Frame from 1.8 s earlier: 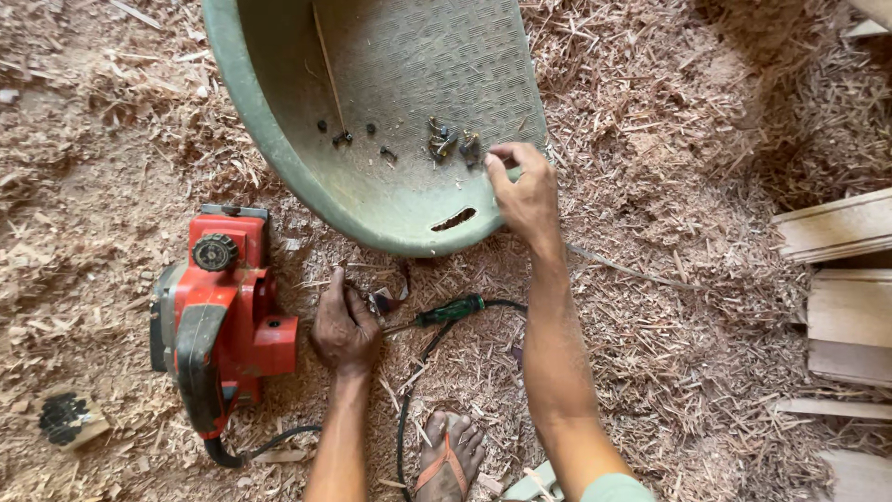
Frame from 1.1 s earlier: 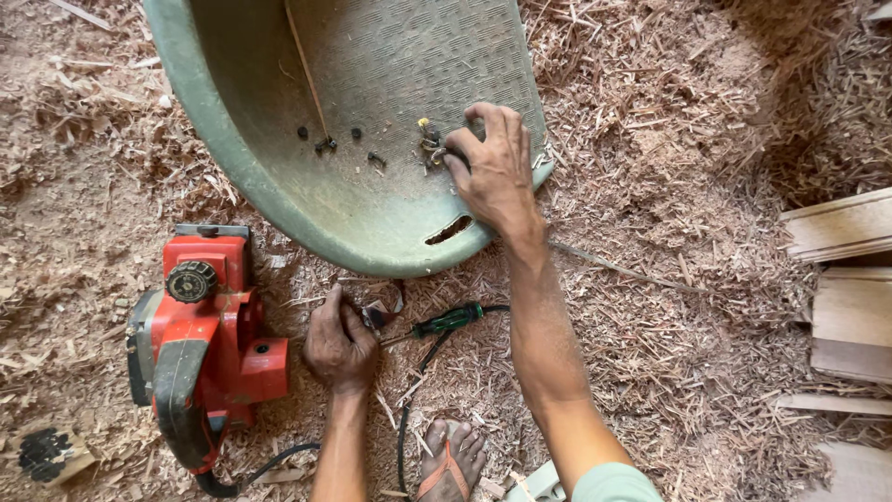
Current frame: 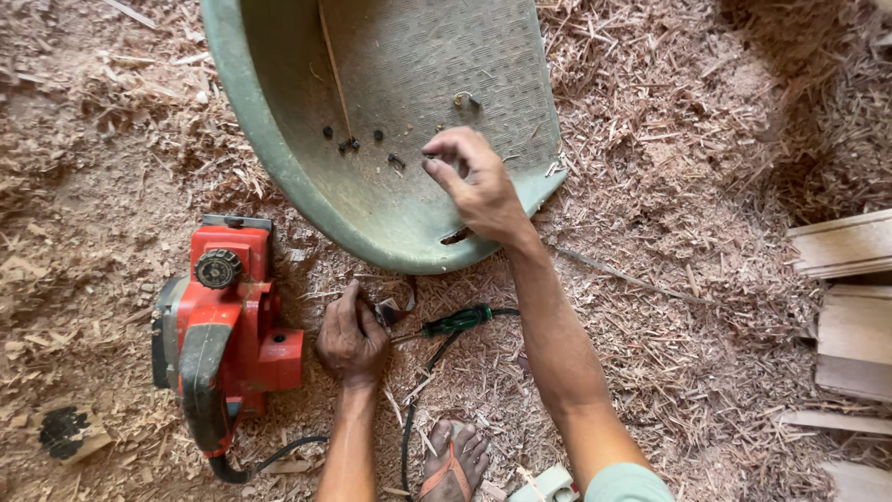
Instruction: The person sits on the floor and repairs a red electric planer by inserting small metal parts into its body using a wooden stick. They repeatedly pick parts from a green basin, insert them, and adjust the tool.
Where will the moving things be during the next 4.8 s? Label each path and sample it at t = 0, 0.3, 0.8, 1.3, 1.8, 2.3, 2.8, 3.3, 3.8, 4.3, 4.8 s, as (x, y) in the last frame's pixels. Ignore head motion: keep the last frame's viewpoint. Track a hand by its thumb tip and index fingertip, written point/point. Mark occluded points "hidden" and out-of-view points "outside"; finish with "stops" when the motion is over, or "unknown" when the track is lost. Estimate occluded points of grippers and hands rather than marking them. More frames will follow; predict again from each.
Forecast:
small dark metal part: (429, 158) (436, 176) (445, 224) (472, 251) (490, 264) (482, 286) (479, 307) (503, 337) (487, 344) (465, 348) (444, 352)
left hand: (358, 299)/(352, 282) (358, 299)/(352, 282) (360, 299)/(353, 284) (359, 301)/(352, 283) (366, 299)/(363, 283) (364, 299)/(362, 284) (361, 294)/(362, 279) (351, 292)/(357, 279) (376, 324)/(390, 317) (458, 367)/(458, 356) (431, 353)/(441, 368)
right hand: (427, 167)/(422, 155) (441, 190)/(442, 152) (450, 245)/(456, 206) (483, 266)/(486, 249) (511, 275)/(502, 258) (500, 302)/(503, 275) (502, 321)/(500, 306) (532, 339)/(530, 327) (504, 346)/(506, 328) (481, 364)/(482, 357) (452, 375)/(447, 364)

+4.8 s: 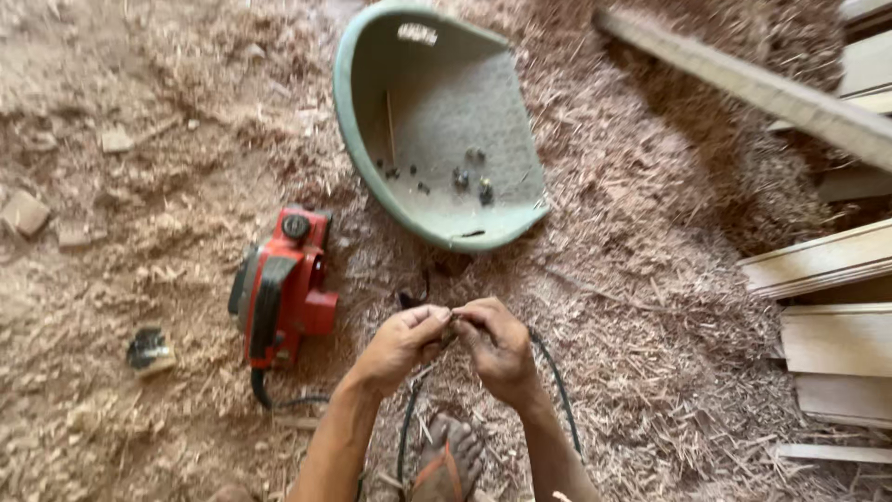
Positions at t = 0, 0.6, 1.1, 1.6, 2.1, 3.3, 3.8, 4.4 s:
small dark metal part: (453, 318) (462, 321) hidden hidden hidden hidden (456, 288) hidden
left hand: (442, 313)/(449, 330) (406, 303)/(419, 315) (397, 315)/(391, 293) (398, 316)/(395, 294) (396, 313)/(395, 297) (396, 309)/(393, 292) (388, 308)/(386, 298) (408, 268)/(429, 250)
right hand: (458, 325)/(455, 317) (470, 316)/(459, 319) (417, 303)/(422, 306) (411, 305)/(412, 301) (400, 308)/(415, 303) (410, 301)/(411, 300) (484, 275)/(475, 286) (472, 198)/(478, 203)

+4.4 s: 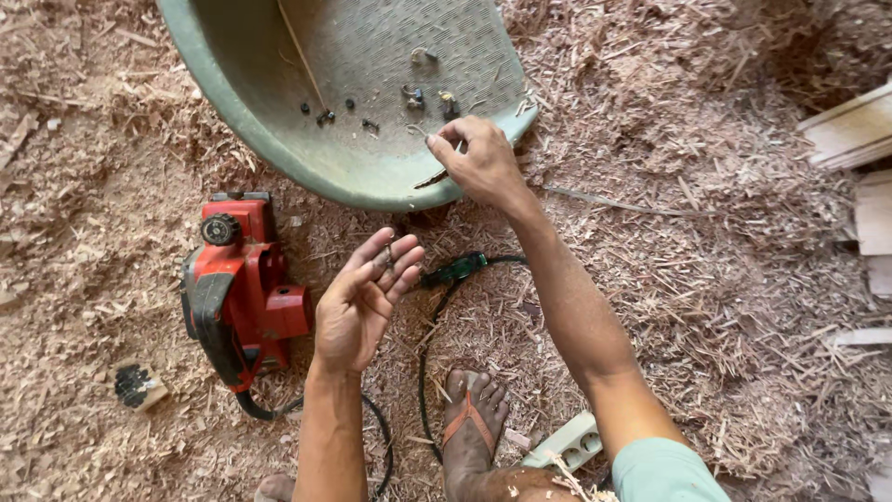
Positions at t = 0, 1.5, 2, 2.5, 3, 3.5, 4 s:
red electric planer: (243, 287) (243, 287) (243, 287) (243, 287) (243, 287) (262, 259) (271, 230)
small black carbon brush: (329, 116) hidden (476, 158) (430, 227) (435, 286) (410, 322) (387, 337)
dark metal screw: (390, 258) (394, 115) stops
left hand: (366, 261)/(389, 227) (370, 76)/(352, 90) (470, 157)/(478, 160) (422, 228)/(434, 221) (331, 364)/(317, 363) (257, 298)/(214, 277) (229, 333)/(219, 297)
right hand: (432, 141)/(443, 142) (507, 132)/(506, 138) (497, 172)/(498, 147) (445, 235)/(443, 212) (445, 292)/(443, 286) (418, 336)/(411, 322) (396, 350)/(388, 338)

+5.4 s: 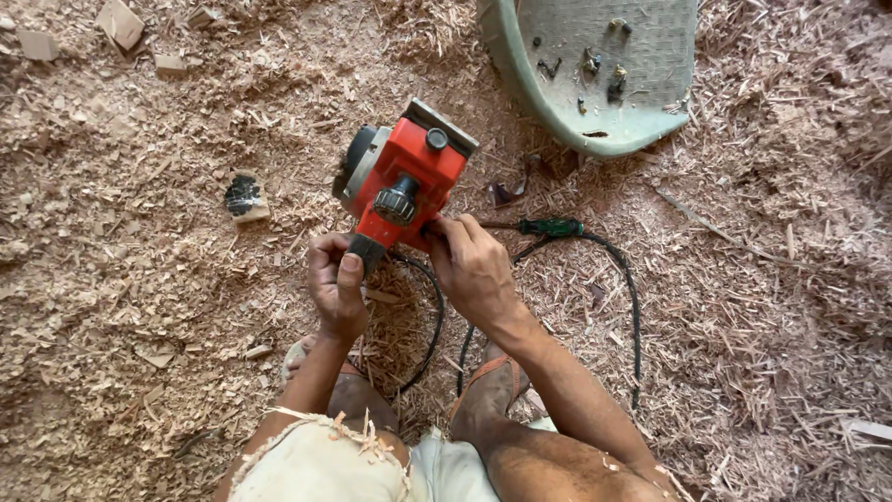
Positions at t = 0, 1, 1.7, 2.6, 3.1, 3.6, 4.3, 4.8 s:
red electric planer: (401, 179) (406, 171) (398, 177) (391, 182) (367, 183) (305, 167) (371, 180) (386, 210)
green-handled screwdriver: (537, 227) (537, 227) (541, 223) (544, 266) (520, 264) (524, 278) (451, 227) (451, 227)
left hand: (352, 258)/(349, 249) (352, 254)/(349, 245) (348, 258)/(344, 247) (359, 254)/(344, 238) (391, 252)/(352, 211) (354, 226)/(319, 198) (401, 249)/(371, 218) (401, 244)/(361, 213)
right hand: (436, 240)/(437, 223) (438, 239)/(439, 223) (515, 230)/(516, 218) (609, 255)/(600, 242) (535, 252)/(515, 239) (538, 262)/(541, 258) (591, 53)/(585, 58) outside

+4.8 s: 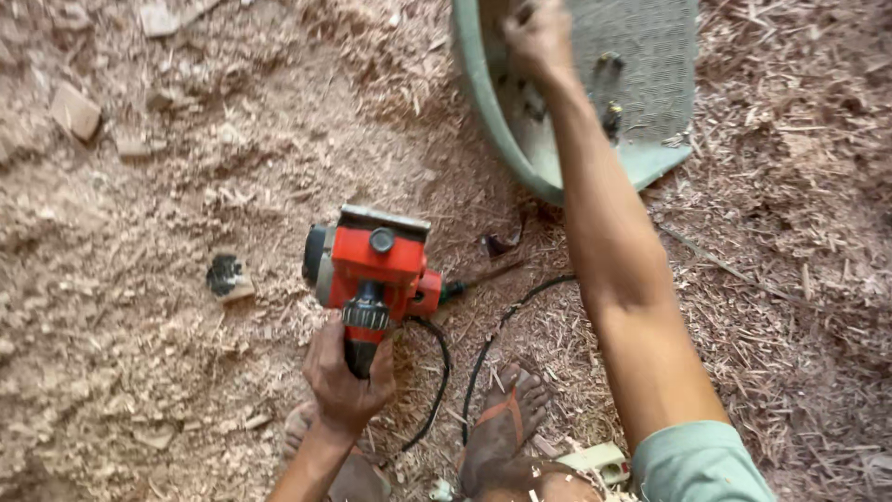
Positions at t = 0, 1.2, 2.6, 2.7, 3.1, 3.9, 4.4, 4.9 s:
red electric planer: (372, 275) (356, 264) (364, 253) (362, 254) (365, 252) stops
thin wooden stick: hidden (508, 320) (541, 252) (555, 250) (492, 330) (451, 306) (444, 306) (454, 325)
left hand: (384, 342)/(339, 324) (379, 341)/(376, 319) (362, 343)/(348, 302) (359, 346)/(329, 303) (362, 344)/(334, 299) (364, 341)/(338, 296) stops
right hand: (501, 13)/(508, 17) (498, 314)/(484, 310) (514, 274)/(497, 238) (541, 259)/(517, 243) (476, 328)/(471, 314) (435, 305)/(431, 295) (429, 305)/(426, 297) (438, 320)/(437, 310)

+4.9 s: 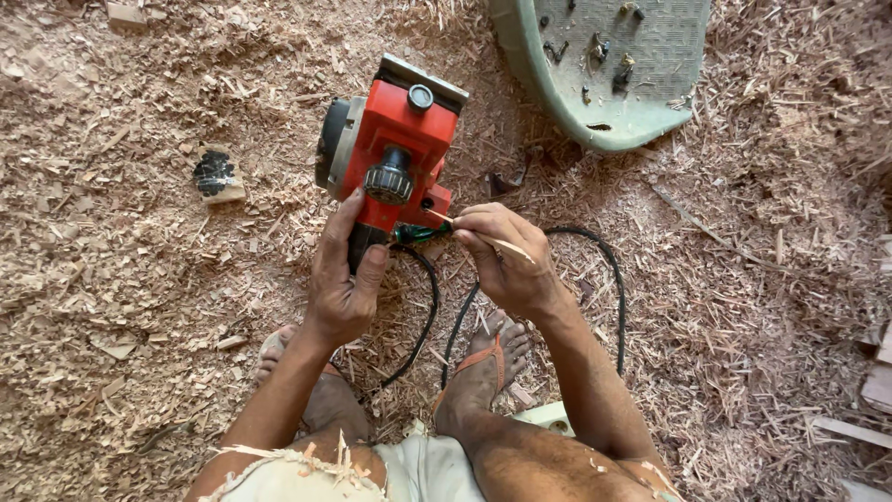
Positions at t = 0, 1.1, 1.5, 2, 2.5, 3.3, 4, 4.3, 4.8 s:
thin wooden stick: (481, 237) (465, 249) (468, 247) (441, 266) (443, 264) (470, 235) (473, 229) (473, 226) (477, 222)
right hand: (460, 234)/(461, 224) (446, 244)/(447, 232) (449, 244)/(451, 232) (434, 264)/(429, 243) (435, 261)/(431, 240) (444, 231)/(443, 219) (453, 232)/(451, 222) (453, 229)/(451, 219) (453, 221)/(450, 215)

